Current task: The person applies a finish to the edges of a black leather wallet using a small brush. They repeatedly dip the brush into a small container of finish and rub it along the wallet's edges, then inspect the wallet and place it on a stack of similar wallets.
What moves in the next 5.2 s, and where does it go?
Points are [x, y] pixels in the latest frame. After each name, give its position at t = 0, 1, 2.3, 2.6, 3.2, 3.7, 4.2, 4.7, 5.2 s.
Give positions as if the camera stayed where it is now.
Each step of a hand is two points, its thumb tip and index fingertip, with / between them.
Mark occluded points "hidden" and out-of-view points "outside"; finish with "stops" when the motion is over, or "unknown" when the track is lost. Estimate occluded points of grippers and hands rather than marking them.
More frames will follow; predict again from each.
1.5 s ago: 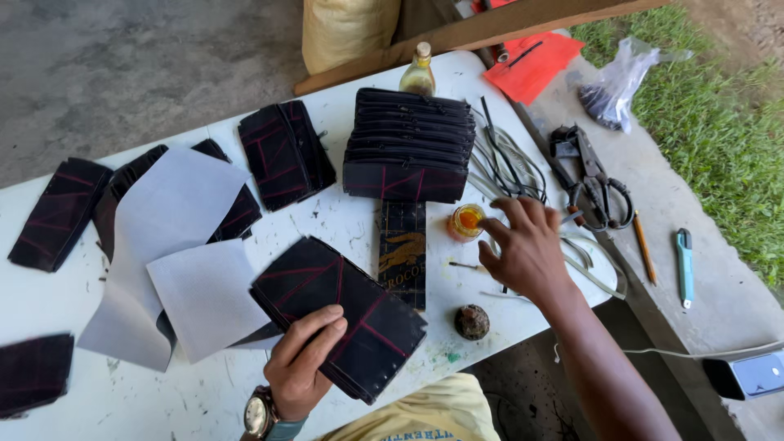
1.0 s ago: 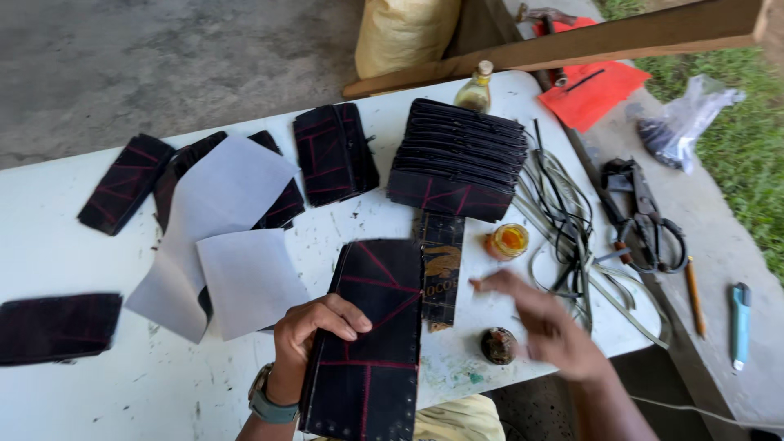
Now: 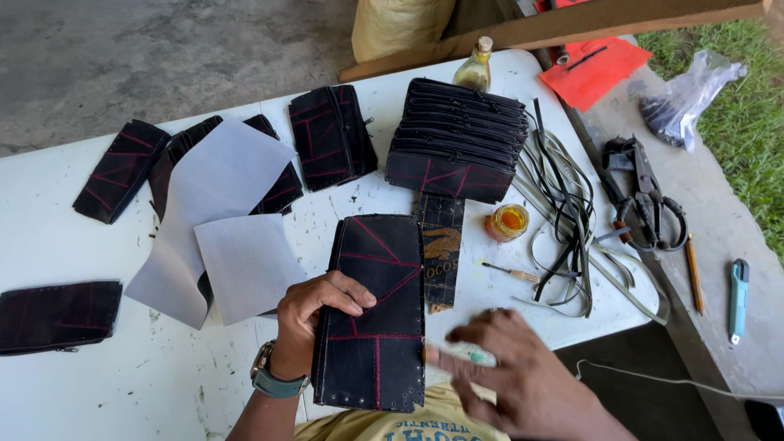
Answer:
black leather wallet with red stitching: [371, 312] [349, 272] [352, 263] [354, 259] [358, 255] [341, 295] [375, 350] stops
left hand: [372, 337]/[355, 312] [367, 312]/[375, 301] [390, 300]/[371, 284] [394, 297]/[373, 280] [395, 292]/[378, 272] [321, 300]/[306, 291] [394, 325]/[424, 295] [400, 334]/[425, 312] [394, 329]/[421, 302]
right hand: [458, 388]/[423, 357] [496, 251]/[511, 230] [448, 357]/[444, 287] [445, 353]/[433, 308] [439, 367]/[423, 338] [521, 245]/[521, 228] [503, 318]/[473, 277] [469, 314]/[443, 268] [481, 333]/[456, 300]

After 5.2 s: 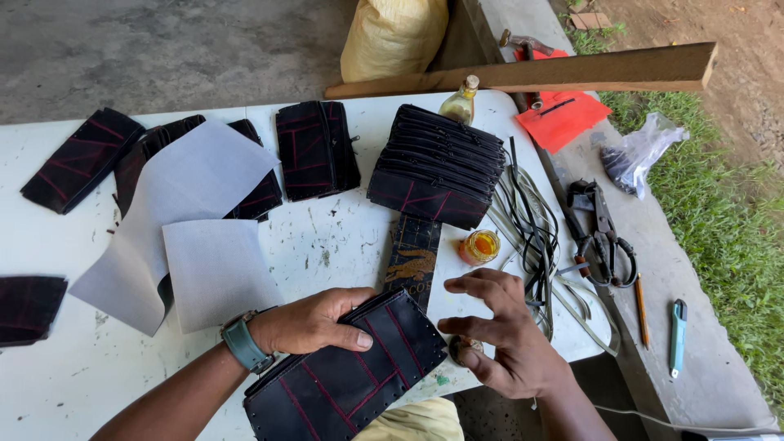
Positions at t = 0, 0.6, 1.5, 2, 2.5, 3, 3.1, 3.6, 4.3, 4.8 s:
black leather wallet with red stitching: [347, 370] [349, 349] [365, 352] [359, 318] [374, 322] [382, 332] [381, 330] [377, 323] [352, 290] [341, 276]
left hand: [370, 343]/[396, 318] [361, 313]/[372, 290] [367, 316]/[374, 294] [337, 322]/[355, 281] [371, 344]/[374, 314] [374, 354]/[385, 317] [372, 351]/[384, 314] [372, 345]/[379, 312] [353, 315]/[351, 277] [349, 307]/[344, 278]
right hand: [456, 349]/[433, 316] [471, 359]/[457, 312] [440, 342]/[422, 308] [485, 288]/[492, 259] [480, 281]/[489, 253] [453, 363]/[434, 300] [452, 365]/[430, 313] [452, 375]/[433, 317] [448, 386]/[432, 336] [449, 389]/[437, 341]

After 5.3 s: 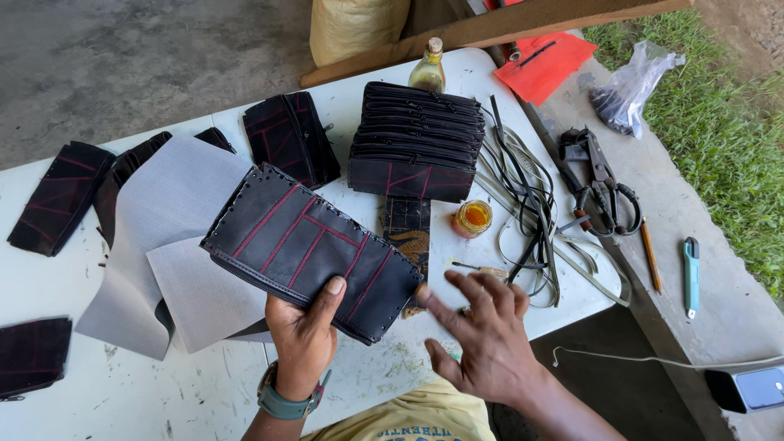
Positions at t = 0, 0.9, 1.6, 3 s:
black leather wallet with red stitching: [314, 252] [320, 250] [324, 250] [396, 204]
left hand: [339, 283]/[323, 260] [342, 275]/[326, 252] [345, 272]/[328, 249] [379, 197]/[381, 191]
right hand: [425, 347]/[416, 295] [414, 359]/[398, 316] [417, 363]/[404, 320] [464, 236]/[497, 176]

